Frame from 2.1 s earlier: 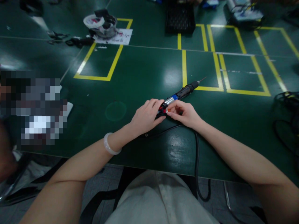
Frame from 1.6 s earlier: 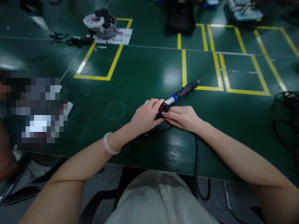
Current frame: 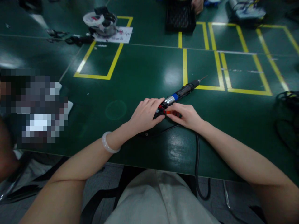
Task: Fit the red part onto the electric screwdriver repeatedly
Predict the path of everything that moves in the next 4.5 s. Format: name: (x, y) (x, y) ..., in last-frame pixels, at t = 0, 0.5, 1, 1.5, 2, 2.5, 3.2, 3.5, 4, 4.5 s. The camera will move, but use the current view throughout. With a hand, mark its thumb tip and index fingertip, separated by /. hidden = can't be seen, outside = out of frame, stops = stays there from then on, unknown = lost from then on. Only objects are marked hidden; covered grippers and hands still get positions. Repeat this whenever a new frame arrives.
black and blue corded electric screwdriver: (174, 98) (174, 98) (175, 98) (158, 86) (104, 58) (99, 57) (144, 80) (170, 93) (174, 96) (174, 95)
small red-orange plastic part: (168, 113) (164, 114) hidden hidden hidden (101, 66) (140, 90) (164, 104) (168, 108) (169, 108)
left hand: (164, 115)/(164, 100) (166, 119)/(165, 100) (166, 114)/(167, 99) (151, 100)/(151, 85) (110, 66)/(97, 60) (106, 64)/(93, 62) (140, 94)/(137, 83) (161, 108)/(162, 95) (164, 115)/(166, 99) (164, 115)/(166, 99)
right hand: (168, 115)/(166, 114) (167, 117)/(165, 117) (169, 116)/(165, 115) (172, 113)/(168, 112) (172, 112)/(168, 113) (171, 112)/(168, 114) (170, 112)/(167, 114) (170, 111)/(166, 106) (168, 109)/(171, 108) (168, 107)/(172, 108)

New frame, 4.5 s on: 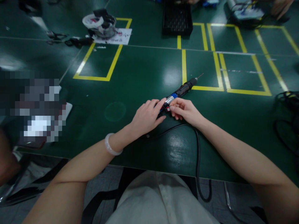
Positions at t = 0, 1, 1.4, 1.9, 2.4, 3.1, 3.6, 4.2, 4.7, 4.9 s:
black and blue corded electric screwdriver: (173, 96) (174, 97) (174, 98) (174, 98) (175, 99) (175, 99) (138, 75) (95, 60) (97, 61) (109, 66)
small red-orange plastic part: (169, 109) (168, 110) (168, 112) (165, 115) (165, 117) (165, 115) (133, 89) (97, 72) (94, 69) (106, 74)
left hand: (163, 116)/(165, 100) (165, 111)/(165, 108) (166, 115)/(164, 99) (164, 117)/(164, 101) (164, 120)/(165, 101) (166, 115)/(163, 100) (138, 89)/(128, 80) (105, 69)/(88, 67) (101, 67)/(91, 70) (113, 74)/(104, 74)
right hand: (168, 108)/(171, 109) (168, 108)/(170, 109) (167, 114)/(168, 112) (167, 118)/(164, 117) (167, 120)/(167, 120) (170, 116)/(165, 115) (172, 110)/(168, 111) stops

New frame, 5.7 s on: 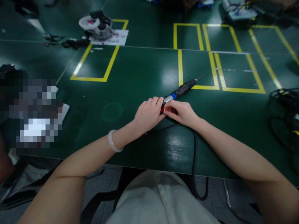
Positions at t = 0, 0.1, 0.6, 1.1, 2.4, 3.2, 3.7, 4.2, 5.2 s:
black and blue corded electric screwdriver: (172, 96) (172, 96) (172, 96) (172, 96) (172, 97) (171, 97) (136, 74) (99, 61) (110, 67)
small red-orange plastic part: (166, 110) (165, 109) (165, 108) (165, 111) (163, 113) (161, 112) (132, 88) (101, 74) (107, 75)
left hand: (165, 113)/(161, 101) (165, 115)/(162, 100) (162, 116)/(161, 99) (163, 115)/(161, 99) (164, 115)/(162, 99) (161, 112)/(161, 97) (136, 89)/(128, 78) (106, 72)/(93, 70) (111, 78)/(104, 76)

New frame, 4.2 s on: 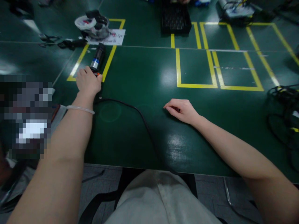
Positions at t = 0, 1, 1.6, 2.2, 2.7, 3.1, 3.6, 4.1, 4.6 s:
black and blue corded electric screwdriver: (96, 62) (107, 67) (160, 88) (170, 94) stops
small red-orange plastic part: (98, 74) (104, 75) (154, 100) (164, 107) (164, 108) (163, 113) (163, 113) (161, 113) (159, 108)
left hand: (103, 72)/(90, 70) (108, 78)/(101, 77) (153, 101)/(150, 93) (164, 110)/(160, 98) (163, 112)/(160, 98) (159, 113)/(160, 97) (163, 117)/(160, 97) (163, 113)/(159, 97) (159, 110)/(158, 95)
right hand: (166, 108)/(164, 111) (166, 108)/(165, 112) (165, 110)/(161, 103) (163, 108)/(167, 107) (164, 109)/(167, 108) (163, 115)/(162, 114) (164, 116)/(161, 114) (164, 115)/(160, 112) (165, 113)/(162, 109)

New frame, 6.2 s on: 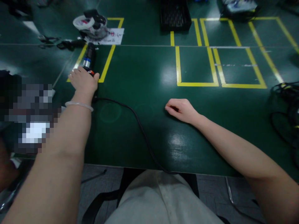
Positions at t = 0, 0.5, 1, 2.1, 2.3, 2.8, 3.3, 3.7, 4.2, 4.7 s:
black and blue corded electric screwdriver: (87, 61) (100, 65) (154, 85) (173, 96) (173, 97) (173, 97) (172, 96) (156, 86) (101, 66) (81, 63)
small red-orange plastic part: (92, 72) (98, 73) (148, 96) (165, 112) (162, 114) (162, 114) (162, 111) (147, 100) (102, 80) (84, 75)
left hand: (99, 70)/(81, 70) (103, 74)/(94, 75) (148, 99)/(145, 91) (162, 115)/(161, 99) (162, 115)/(161, 98) (164, 115)/(161, 98) (163, 112)/(160, 98) (148, 102)/(145, 87) (107, 79)/(94, 76) (92, 71)/(72, 70)
right hand: (166, 108)/(167, 112) (166, 108)/(167, 112) (166, 107)/(163, 101) (164, 115)/(165, 114) (163, 117)/(164, 116) (163, 118)/(163, 117) (166, 111)/(167, 112) (168, 107)/(169, 111) stops

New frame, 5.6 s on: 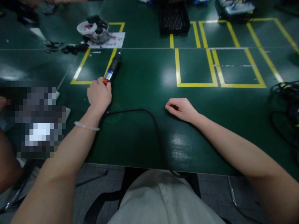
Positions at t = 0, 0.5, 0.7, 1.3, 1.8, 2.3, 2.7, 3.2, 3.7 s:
black and blue corded electric screwdriver: (110, 73) (163, 92) (173, 96) (172, 96) (173, 96) (173, 96) (173, 96) (173, 96) (152, 83)
small red-orange plastic part: (106, 81) (156, 102) (165, 108) (166, 106) (165, 112) (164, 113) (164, 115) (163, 112) (144, 96)
left hand: (110, 83)/(103, 80) (156, 105)/(154, 95) (163, 110)/(162, 98) (163, 114)/(161, 98) (162, 114)/(161, 98) (163, 116)/(161, 98) (165, 114)/(161, 98) (163, 113)/(161, 98) (145, 99)/(141, 84)
right hand: (166, 107)/(167, 111) (166, 109)/(162, 101) (164, 111)/(163, 108) (165, 104)/(168, 105) (165, 115)/(164, 114) (166, 114)/(168, 117) (166, 115)/(168, 119) (168, 109)/(168, 112) (168, 108)/(171, 112)

